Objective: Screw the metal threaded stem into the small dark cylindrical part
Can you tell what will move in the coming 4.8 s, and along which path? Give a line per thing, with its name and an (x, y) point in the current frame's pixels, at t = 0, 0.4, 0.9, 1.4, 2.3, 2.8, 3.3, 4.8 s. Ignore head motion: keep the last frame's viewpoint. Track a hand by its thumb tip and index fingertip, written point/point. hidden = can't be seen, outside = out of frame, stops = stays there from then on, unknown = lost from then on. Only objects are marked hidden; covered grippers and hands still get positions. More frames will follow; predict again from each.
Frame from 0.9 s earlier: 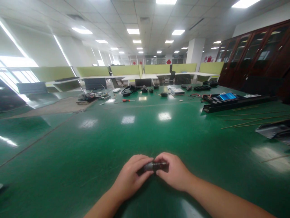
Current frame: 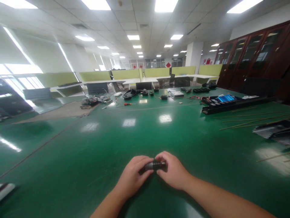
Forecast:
right hand: (161, 170)/(156, 161) (157, 168)/(153, 163) (156, 166)/(153, 164) (156, 166)/(154, 164) (156, 166)/(155, 165) (157, 166)/(156, 165) (158, 165)/(156, 164) (159, 164)/(158, 162)

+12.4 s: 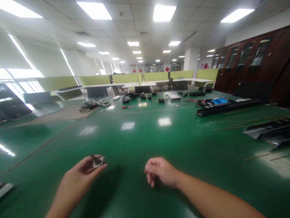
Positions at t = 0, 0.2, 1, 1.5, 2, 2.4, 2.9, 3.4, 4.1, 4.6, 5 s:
dark cylindrical part with threaded metal stem: (97, 161) (130, 151) (147, 166) (148, 167) (149, 168) (148, 168) stops
left hand: (113, 161)/(108, 157) (136, 155)/(132, 149) (145, 170)/(149, 161) (147, 171)/(149, 165) (148, 173)/(151, 166) (147, 172)/(150, 166) (146, 171)/(149, 164) stops
right hand: (145, 167)/(147, 173) (152, 157)/(154, 157) (155, 172)/(150, 165) (153, 171)/(151, 168) (154, 171)/(153, 170) (153, 171)/(153, 170) (151, 169)/(151, 169) stops

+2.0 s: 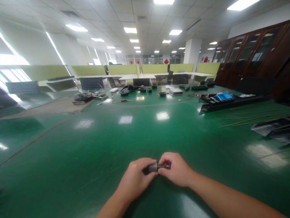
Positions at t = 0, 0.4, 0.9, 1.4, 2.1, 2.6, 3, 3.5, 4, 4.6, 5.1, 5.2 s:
dark cylindrical part with threaded metal stem: (155, 168) (154, 168) (154, 167) (154, 165) (154, 166) (154, 167) (153, 166) (152, 164) (152, 163) stops
left hand: (155, 173)/(158, 165) (154, 172)/(157, 165) (153, 171)/(156, 163) (153, 169)/(155, 162) (152, 170)/(155, 162) (153, 170)/(156, 163) (152, 170)/(155, 163) (151, 168)/(153, 161) (151, 166)/(153, 159) stops
right hand: (161, 171)/(160, 170) (161, 170)/(160, 169) (159, 169)/(158, 168) (159, 168)/(157, 166) (160, 170)/(157, 166) (159, 169)/(158, 167) (160, 169)/(158, 166) (159, 167)/(158, 165) (159, 165)/(159, 163) stops

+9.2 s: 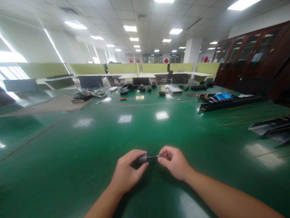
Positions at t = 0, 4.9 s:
right hand: (159, 159)/(160, 158) (151, 160)/(149, 173)

